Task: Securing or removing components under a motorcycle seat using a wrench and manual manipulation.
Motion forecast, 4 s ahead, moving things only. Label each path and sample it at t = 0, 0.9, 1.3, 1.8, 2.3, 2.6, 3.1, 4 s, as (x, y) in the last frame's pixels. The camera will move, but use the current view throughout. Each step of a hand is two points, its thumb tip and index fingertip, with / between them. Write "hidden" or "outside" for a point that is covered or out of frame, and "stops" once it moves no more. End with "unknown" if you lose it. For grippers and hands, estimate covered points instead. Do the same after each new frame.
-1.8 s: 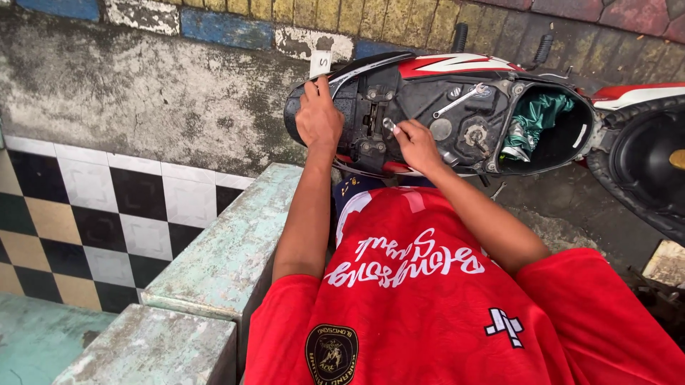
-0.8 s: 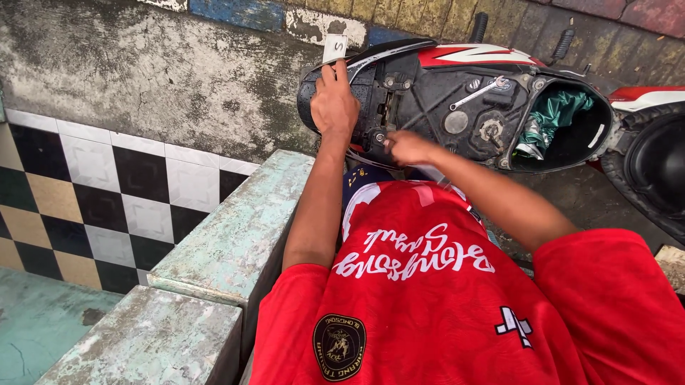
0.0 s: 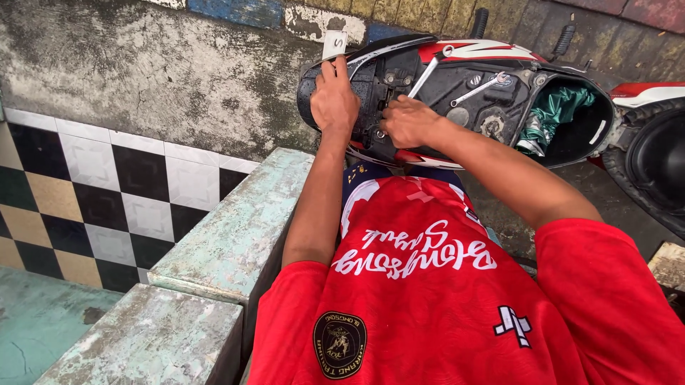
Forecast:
long silver ring wrench: (414, 92) (429, 108) (414, 90) (408, 166) (425, 102) (411, 90) (439, 154) (417, 163)
right hand: (393, 133)/(393, 131) (388, 135)/(395, 135) (393, 132)/(394, 132) (385, 136)/(385, 149) (386, 133)/(394, 133) (390, 133)/(393, 131) (393, 135)/(398, 143) (380, 131)/(392, 138)

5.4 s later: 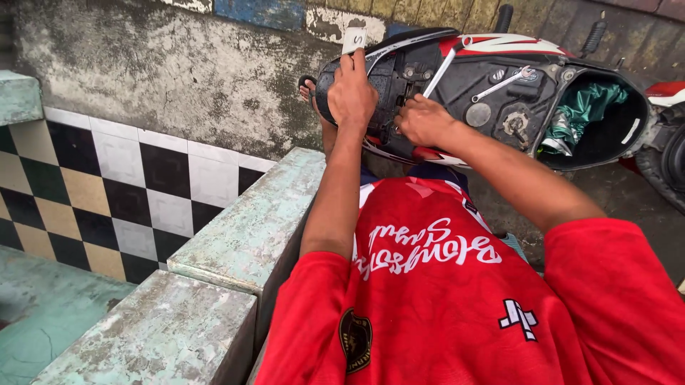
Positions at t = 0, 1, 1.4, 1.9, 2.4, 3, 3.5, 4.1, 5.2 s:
long silver ring wrench: (432, 86) (471, 105) (450, 113) (420, 76) (437, 148) (483, 84) (478, 39) (472, 64) (489, 32)
right hand: (401, 126)/(405, 124) (417, 105)/(427, 107) (400, 132)/(408, 130) (397, 119)/(402, 123) (397, 125)/(405, 134) (430, 83)/(438, 82) (418, 73)/(429, 72) (416, 74)/(427, 75) (435, 70)/(454, 81)

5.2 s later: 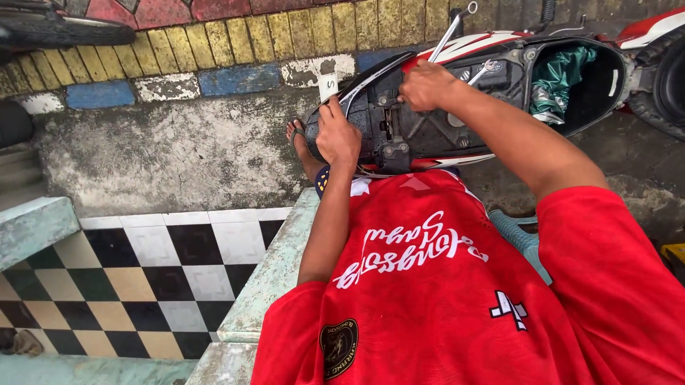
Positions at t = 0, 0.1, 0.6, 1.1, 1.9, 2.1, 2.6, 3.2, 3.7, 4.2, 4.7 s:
long silver ring wrench: (436, 55) (433, 54) (412, 146) (448, 82) (417, 55) (444, 77) (409, 141) (443, 62) (428, 56) (418, 50) (446, 88)
right hand: (401, 99)/(421, 102) (406, 98)/(422, 103) (400, 98)/(398, 111) (398, 100)/(412, 107) (398, 105)/(415, 100) (394, 101)/(413, 102) (403, 93)/(397, 110) (398, 94)/(411, 95) (401, 95)/(412, 94) (388, 97)/(406, 88) (431, 80)/(444, 89)

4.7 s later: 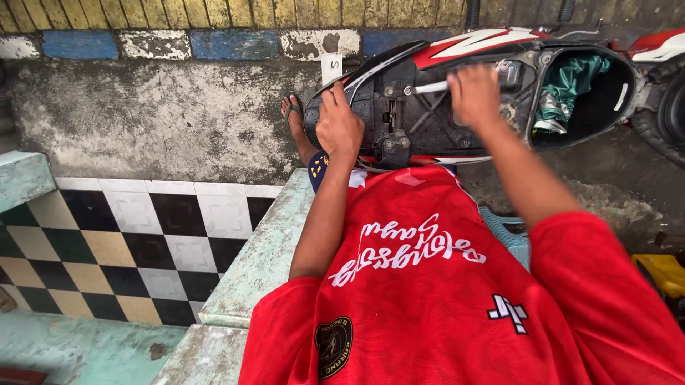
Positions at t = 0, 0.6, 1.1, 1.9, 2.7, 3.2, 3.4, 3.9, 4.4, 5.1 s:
long silver ring wrench: (460, 84) (457, 120) (470, 68) (423, 129) (467, 64) (456, 44) (465, 61) (420, 132) (464, 94) (456, 42)
right hand: (446, 75)/(458, 86) (455, 118)/(452, 123) (440, 82)/(447, 74) (420, 114)/(414, 128) (430, 82)/(435, 78) (423, 75)/(426, 71) (425, 78)/(429, 83) (416, 107)/(407, 120) (433, 96)/(438, 97) (422, 73)/(427, 67)

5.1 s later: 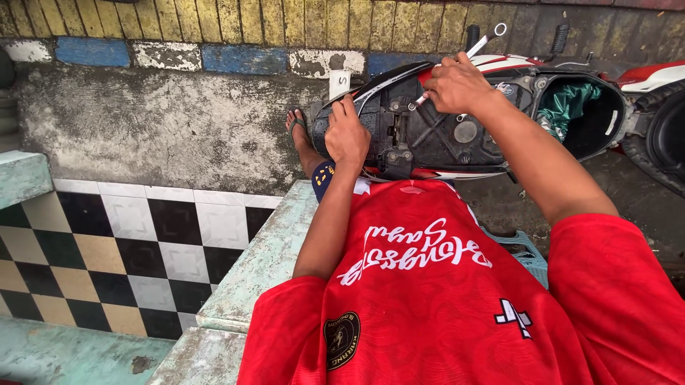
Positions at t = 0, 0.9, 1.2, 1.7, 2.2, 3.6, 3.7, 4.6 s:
long silver ring wrench: (456, 67) (424, 146) (433, 147) (464, 106) (462, 82) (466, 103) (466, 97) (462, 89)
right hand: (424, 94)/(428, 89) (421, 122)/(412, 133) (424, 127)/(418, 138) (433, 106)/(435, 109) (428, 97)/(433, 100) (432, 105)/(433, 104) stops

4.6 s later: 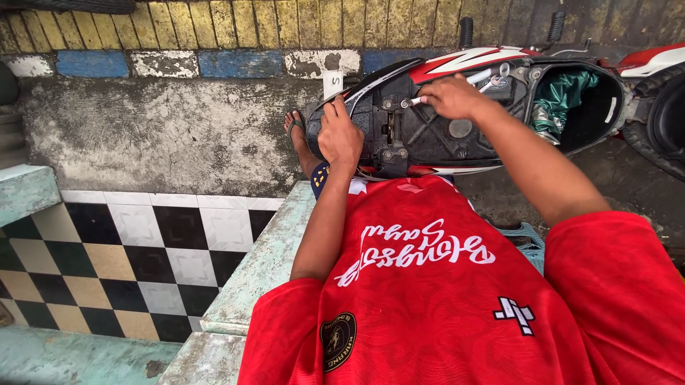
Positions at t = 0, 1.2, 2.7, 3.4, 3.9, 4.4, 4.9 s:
long silver ring wrench: (455, 87) (459, 114) (399, 146) (451, 116) (455, 82) (454, 91) (419, 146)
right hand: (421, 100)/(421, 103) (428, 108)/(426, 109) (405, 121)/(393, 126) (424, 111)/(424, 114) (418, 99)/(421, 101) (418, 100)/(424, 107) (418, 120)/(407, 127)

